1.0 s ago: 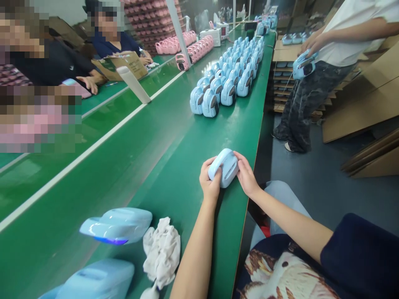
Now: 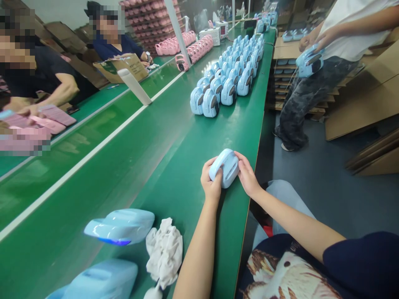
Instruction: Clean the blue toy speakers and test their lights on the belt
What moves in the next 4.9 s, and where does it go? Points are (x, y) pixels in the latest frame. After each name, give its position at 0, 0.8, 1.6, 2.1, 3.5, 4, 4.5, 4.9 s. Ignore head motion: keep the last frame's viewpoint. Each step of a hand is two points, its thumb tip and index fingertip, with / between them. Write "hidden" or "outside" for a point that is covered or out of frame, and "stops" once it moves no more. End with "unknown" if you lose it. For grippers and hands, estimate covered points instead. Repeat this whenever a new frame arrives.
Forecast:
left hand: (220, 168)/(222, 165) (220, 168)/(222, 165) (219, 168)/(216, 160) (219, 167)/(215, 160) (219, 167)/(216, 160) (219, 167)/(216, 160) (218, 168)/(216, 160) (218, 167)/(215, 157)
right hand: (240, 161)/(234, 153) (241, 161)/(235, 154) (240, 161)/(235, 153) (240, 161)/(234, 153) (232, 169)/(234, 153) stops

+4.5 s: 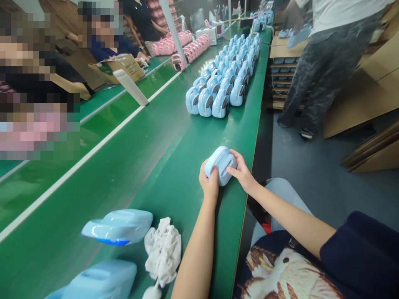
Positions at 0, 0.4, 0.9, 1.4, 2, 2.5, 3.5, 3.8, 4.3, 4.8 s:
left hand: (215, 166)/(213, 159) (215, 165)/(211, 156) (220, 166)/(220, 161) stops
right hand: (227, 168)/(230, 152) (229, 167)/(232, 151) (230, 169)/(230, 167) (229, 166)/(229, 167) (238, 155)/(239, 157) (236, 158)/(235, 160) stops

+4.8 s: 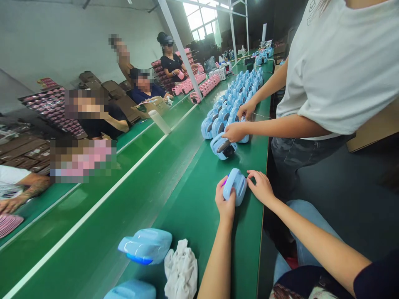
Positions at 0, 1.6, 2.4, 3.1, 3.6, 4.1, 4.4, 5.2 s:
light blue toy speaker with handle: (236, 187) (168, 204) (173, 204) stops
light blue toy speaker with handle: hidden hidden hidden hidden (233, 186) (230, 183) (232, 180) (233, 178)
small black USB stick: (246, 177) (247, 178) hidden hidden (232, 174) (242, 161) (243, 185) (242, 180)
left hand: (232, 188)/(231, 182) (178, 201)/(161, 207) unknown

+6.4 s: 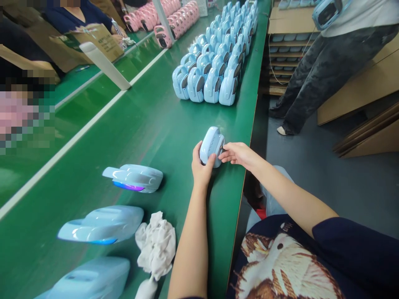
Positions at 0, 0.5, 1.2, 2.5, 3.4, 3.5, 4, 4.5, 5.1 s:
light blue toy speaker with handle: (212, 147) (212, 146) (211, 146) (209, 152) (215, 156) stops
left hand: (214, 153)/(202, 143) (214, 153)/(202, 143) (211, 152)/(202, 144) (197, 150)/(203, 149) (214, 160)/(209, 149) (215, 160)/(212, 151) (212, 158)/(214, 152) stops
right hand: (222, 146)/(222, 151) (220, 146)/(222, 151) (221, 145)/(225, 141) (212, 153)/(215, 131) (228, 148)/(225, 137) stops

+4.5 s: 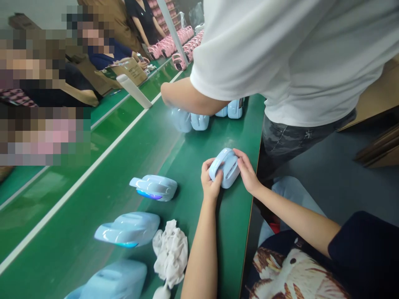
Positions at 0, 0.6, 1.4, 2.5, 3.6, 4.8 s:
right hand: (239, 160)/(234, 151) (240, 159)/(234, 151) (239, 159)/(234, 152) (239, 159)/(234, 152) (239, 160)/(234, 152) (231, 170)/(233, 151)

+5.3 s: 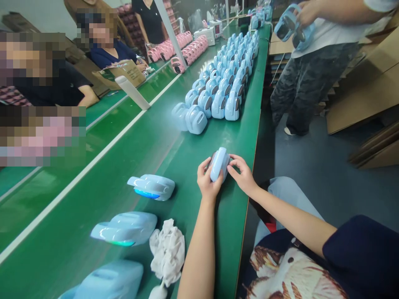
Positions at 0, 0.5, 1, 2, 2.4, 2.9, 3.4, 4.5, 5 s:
light blue toy speaker with handle: (219, 165) (219, 166) (216, 165) (216, 165) (216, 165) (215, 165) (215, 165) (186, 165) (183, 165)
left hand: (220, 171)/(218, 165) (218, 170)/(217, 165) (214, 168)/(214, 164) (214, 168)/(213, 163) (214, 169)/(213, 163) (214, 168)/(213, 163) (214, 168)/(213, 163) (188, 168)/(175, 163) (193, 168)/(173, 165)
right hand: (228, 168)/(229, 168) (231, 163)/(233, 168) (233, 162)/(234, 166) stops

